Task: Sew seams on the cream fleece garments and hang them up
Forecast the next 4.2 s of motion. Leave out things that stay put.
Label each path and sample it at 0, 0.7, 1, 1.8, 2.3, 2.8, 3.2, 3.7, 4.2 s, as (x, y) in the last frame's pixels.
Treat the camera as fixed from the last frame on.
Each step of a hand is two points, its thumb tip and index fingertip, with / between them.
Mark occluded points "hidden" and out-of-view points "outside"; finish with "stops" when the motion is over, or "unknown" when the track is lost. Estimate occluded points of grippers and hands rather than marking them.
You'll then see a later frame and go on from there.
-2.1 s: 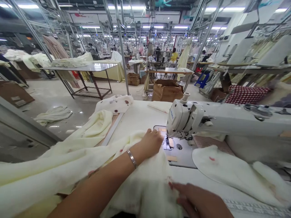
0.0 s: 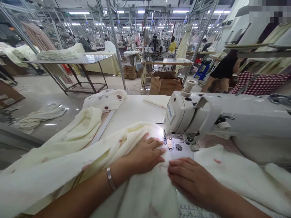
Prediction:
cream fleece garment with pink prints: (127, 151) (130, 142) (121, 135) (121, 141) (120, 141) (120, 143) (120, 135) (122, 135) (125, 136)
left hand: (164, 159)/(166, 152) (157, 139)/(162, 134) (155, 122)/(160, 119) (167, 165)/(163, 168) (163, 169)/(161, 170) (165, 175)/(163, 170) (161, 149)/(162, 139) (164, 152)/(164, 152) (165, 152)/(165, 155)
right hand: (176, 179)/(169, 177) (171, 160)/(173, 162) (183, 145)/(178, 145) (180, 169)/(176, 171) (177, 175)/(171, 174) (173, 178)/(172, 182) (168, 154)/(167, 153) (170, 160)/(168, 159) (177, 151)/(173, 148)

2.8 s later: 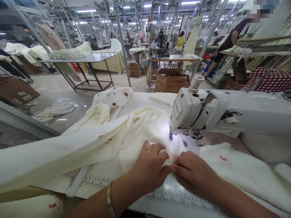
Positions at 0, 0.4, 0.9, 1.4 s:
cream fleece garment with pink prints: (127, 136) (127, 129) (129, 129) (132, 130)
left hand: (170, 168)/(168, 163) (167, 144)/(168, 135) (170, 146)/(169, 147) (170, 147)/(170, 149)
right hand: (177, 170)/(176, 174) (173, 149)/(172, 148) (175, 155)/(173, 154) (182, 146)/(178, 144)

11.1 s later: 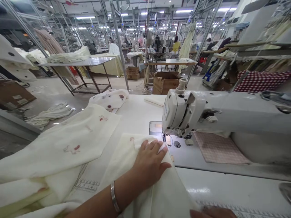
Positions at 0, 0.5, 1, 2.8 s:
cream fleece garment with pink prints: (123, 170) (125, 162) (128, 167) (119, 178)
left hand: (171, 164)/(169, 149) (167, 157)/(166, 144) (166, 173)/(168, 160) (149, 127)/(152, 127)

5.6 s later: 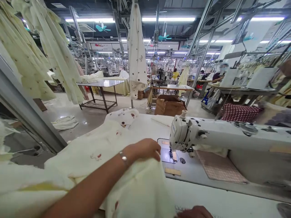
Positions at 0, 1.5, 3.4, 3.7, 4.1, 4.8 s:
cream fleece garment with pink prints: (127, 182) (145, 180) (130, 181) (134, 187) (118, 173) (132, 182)
left hand: (159, 160)/(157, 157) (175, 168)/(171, 165) (167, 167)/(164, 166) (169, 159)/(169, 162) (169, 184)/(174, 185) (156, 144)/(158, 139)

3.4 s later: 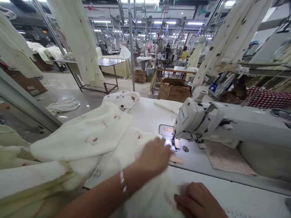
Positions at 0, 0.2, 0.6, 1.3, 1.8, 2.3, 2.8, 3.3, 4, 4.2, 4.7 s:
cream fleece garment with pink prints: (127, 167) (131, 175) (104, 174) (130, 170) (129, 170) (130, 169) (130, 161) (135, 150) (137, 145) (136, 143) (135, 143)
left hand: (169, 156)/(165, 154) (173, 149)/(172, 152) (184, 210)/(190, 207) (158, 132)/(161, 126) (162, 155)/(162, 158) (165, 156)/(164, 156) (167, 166)/(168, 166) (174, 154)/(175, 150) (173, 147)/(171, 148) (171, 142)/(171, 145) (171, 140)/(171, 142)

